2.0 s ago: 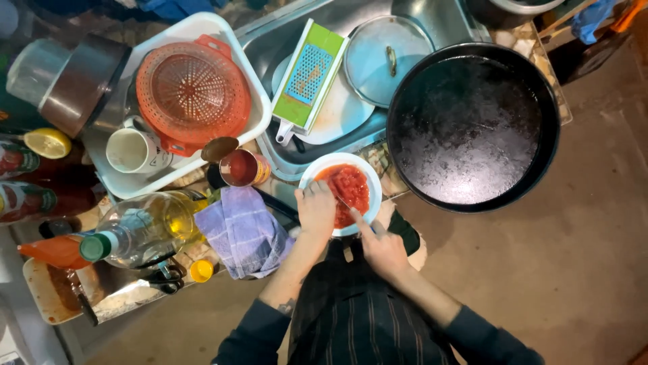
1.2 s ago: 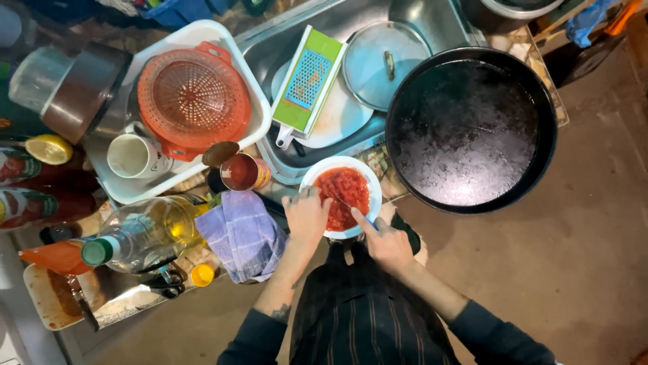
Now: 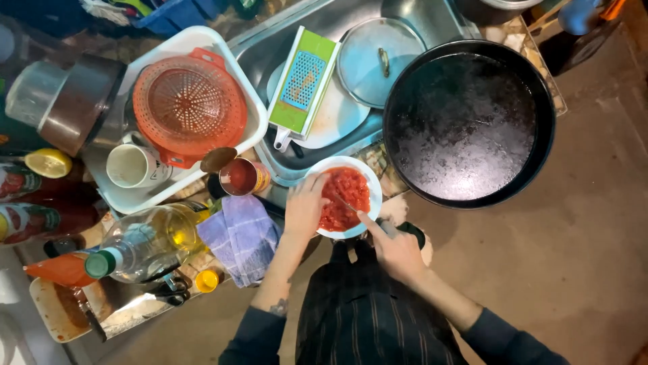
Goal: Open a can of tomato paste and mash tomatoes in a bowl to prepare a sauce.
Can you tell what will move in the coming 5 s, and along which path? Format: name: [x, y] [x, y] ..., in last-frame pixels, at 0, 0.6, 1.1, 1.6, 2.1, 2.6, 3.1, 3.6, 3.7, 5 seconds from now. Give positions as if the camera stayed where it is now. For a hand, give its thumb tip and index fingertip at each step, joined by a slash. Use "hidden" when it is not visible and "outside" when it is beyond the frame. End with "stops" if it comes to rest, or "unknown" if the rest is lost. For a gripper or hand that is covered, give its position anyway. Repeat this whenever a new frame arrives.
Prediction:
blue-handled knife: [359, 214] [354, 215] [362, 212] [366, 210] [374, 211] [380, 207] [377, 216] [369, 205] [368, 206] [354, 208]
left hand: [327, 204]/[324, 185] [331, 198]/[323, 194] [337, 199]/[322, 191] [345, 206]/[325, 180] [357, 211]/[338, 177] [357, 207]/[335, 176] [347, 200]/[329, 176] [352, 201]/[334, 177] [351, 200]/[334, 179] [329, 225]/[313, 195]
right hand: [376, 238]/[362, 213] [369, 248]/[355, 214] [374, 242]/[364, 213] [378, 239]/[367, 210] [386, 238]/[373, 207] [392, 230]/[381, 204] [387, 240]/[377, 213] [385, 230]/[368, 203] [385, 228]/[370, 201] [371, 233]/[356, 207]

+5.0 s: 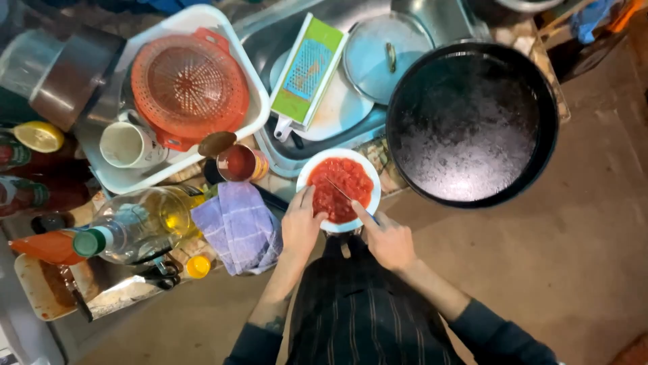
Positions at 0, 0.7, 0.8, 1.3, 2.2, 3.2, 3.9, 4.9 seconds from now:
blue-handled knife: [353, 203] [352, 211] [372, 209] [373, 204] [367, 205] [395, 188] [370, 194] [342, 188]
left hand: [326, 219]/[312, 187] [318, 213]/[311, 203] [315, 214]/[309, 204] [323, 216]/[317, 206] [325, 217]/[319, 206] [354, 186]/[354, 176] [334, 180]/[332, 175] [338, 194]/[341, 190]
right hand: [368, 228]/[355, 202] [368, 233]/[354, 206] [386, 239]/[376, 209] [383, 232]/[378, 205] [382, 231]/[372, 206] [413, 207]/[399, 187] [391, 215]/[384, 203] [343, 198]/[360, 188]

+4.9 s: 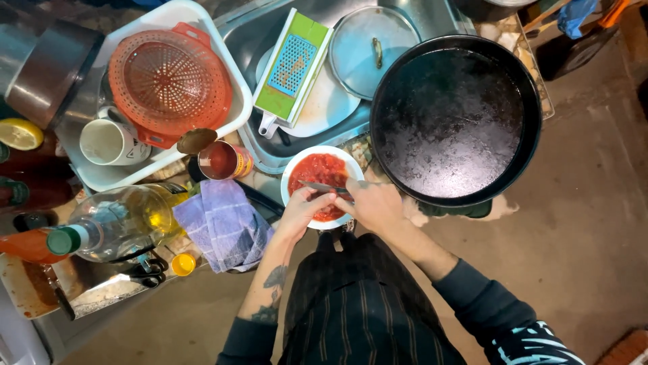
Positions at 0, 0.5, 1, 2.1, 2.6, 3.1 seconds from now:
blue-handled knife: [334, 190] [338, 195] [343, 201] [361, 188] [363, 178] [368, 141]
left hand: [331, 196]/[333, 192] [321, 182]/[314, 180] [316, 200]/[318, 181] [331, 212]/[323, 179] [323, 209]/[329, 182] [329, 205]/[320, 172]
right hand: [335, 200]/[352, 190] [342, 206]/[358, 198] [352, 213]/[355, 204] [380, 208]/[376, 180] [377, 193]/[376, 175] [392, 143]/[382, 129]

